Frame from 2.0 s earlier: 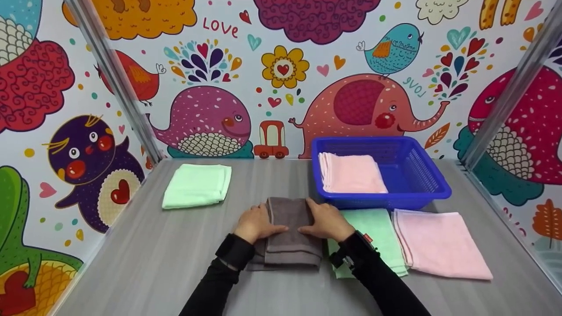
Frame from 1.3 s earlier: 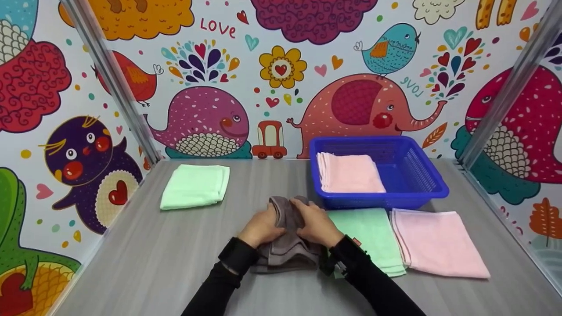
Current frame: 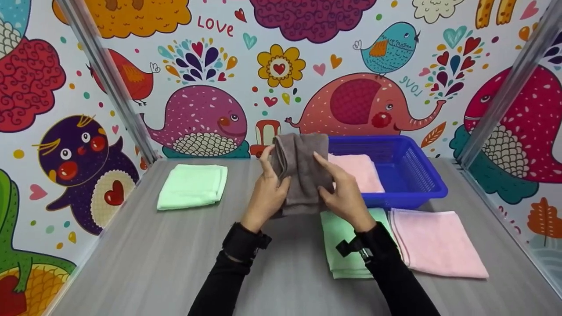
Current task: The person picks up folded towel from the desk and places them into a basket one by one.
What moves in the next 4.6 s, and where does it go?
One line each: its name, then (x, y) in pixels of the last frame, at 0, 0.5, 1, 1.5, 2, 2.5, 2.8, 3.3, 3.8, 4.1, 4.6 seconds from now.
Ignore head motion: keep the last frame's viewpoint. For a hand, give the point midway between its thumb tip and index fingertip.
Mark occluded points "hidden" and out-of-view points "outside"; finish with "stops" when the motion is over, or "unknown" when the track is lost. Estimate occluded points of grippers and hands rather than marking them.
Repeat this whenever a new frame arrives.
brown folded towel: (301, 173) (314, 163) (329, 157) (341, 152) (341, 158) (340, 163) stops
left hand: (280, 167) (302, 169) (315, 163) (332, 171) (338, 182) (338, 192) (337, 195) (336, 194) (339, 193) (305, 174) (227, 173)
right hand: (316, 175) (330, 167) (345, 162) (359, 158) (360, 167) (359, 175) (358, 178) stops

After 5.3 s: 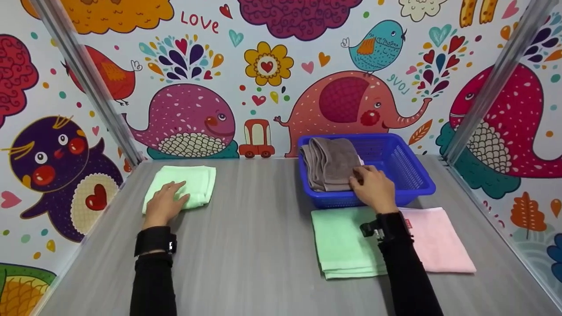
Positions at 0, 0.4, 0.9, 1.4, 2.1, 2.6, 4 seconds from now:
light green folded towel: (181, 187) (181, 187) (181, 187) (181, 187) (181, 188) (187, 206) (281, 246)
blue plastic basket: (366, 169) (366, 169) (359, 170) (326, 170) (315, 170) stops
right hand: (354, 176) (423, 171) (419, 179) (382, 180) (372, 179) stops

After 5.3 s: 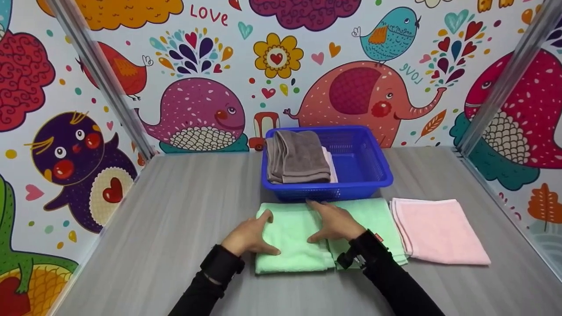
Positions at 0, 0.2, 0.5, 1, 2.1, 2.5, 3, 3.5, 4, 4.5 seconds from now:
light green folded towel: (293, 237) (293, 237) (295, 237) (299, 237) (353, 161) (354, 154) (351, 154) (347, 164) stops
left hand: (275, 243) (277, 243) (281, 245) (287, 246) (334, 171) (337, 164) (342, 165) (339, 180) (344, 175) (349, 177)
right hand: (307, 224) (304, 225) (304, 228) (306, 225) (367, 161) (370, 157) (365, 160) (360, 176) (358, 173) (357, 172)

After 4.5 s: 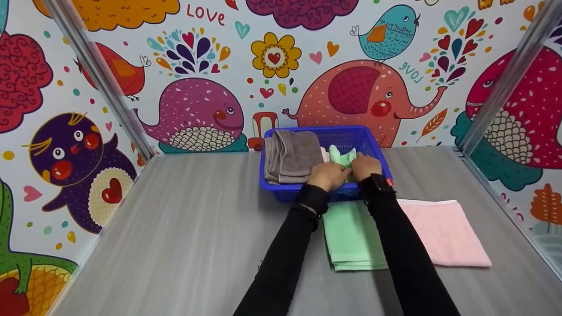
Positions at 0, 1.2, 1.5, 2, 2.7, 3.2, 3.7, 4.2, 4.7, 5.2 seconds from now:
light green folded towel: (354, 236) (359, 237) (357, 237) (324, 241) (325, 240) (326, 240) (332, 237) (338, 175) (342, 150) (344, 156)
left hand: (348, 177) (290, 177) (291, 177) (291, 177) (267, 216) (304, 232) (312, 235) (319, 179) (330, 163) (335, 177)
right hand: (355, 173) (357, 229) (355, 236) (322, 240) (341, 222) (335, 226) (337, 227) (351, 177) (359, 160) (364, 168)

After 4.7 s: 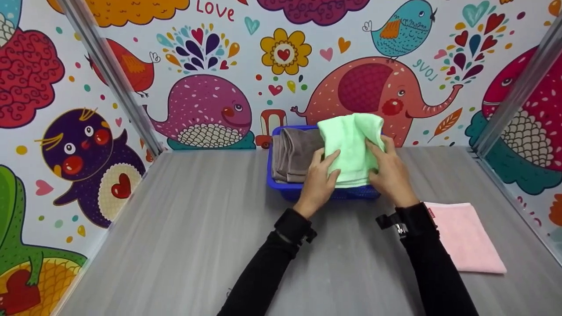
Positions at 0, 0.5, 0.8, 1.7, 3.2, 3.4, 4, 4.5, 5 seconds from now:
light green folded towel: (352, 150) (354, 156) (355, 158) (356, 161) stops
pink folded towel: (465, 237) (465, 237) (465, 237) (465, 237) (465, 237) (465, 237) (447, 235) (395, 233) (352, 233)
left hand: (339, 163) (344, 176) (358, 181) (361, 189) (315, 173) (301, 171) unknown
right hand: (369, 160) (374, 168) (373, 173) (365, 172) (384, 170) (413, 181) (468, 229) (416, 225) (374, 223)

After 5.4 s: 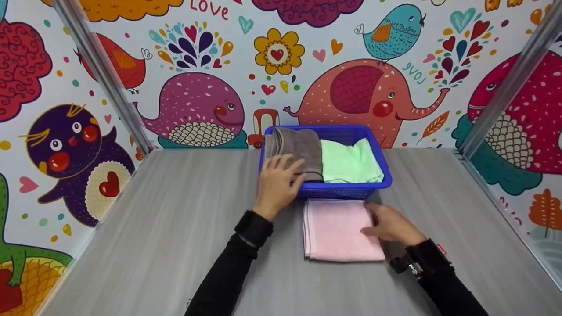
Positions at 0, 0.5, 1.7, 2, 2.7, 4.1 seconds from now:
pink folded towel: (342, 231) (345, 231) (344, 231) (345, 230) (350, 222) (348, 164)
left hand: (306, 175) (323, 223) (328, 238) (329, 237) (333, 227) (333, 165)
right hand: (363, 222) (361, 222) (349, 231) (351, 231) (355, 221) (366, 160)

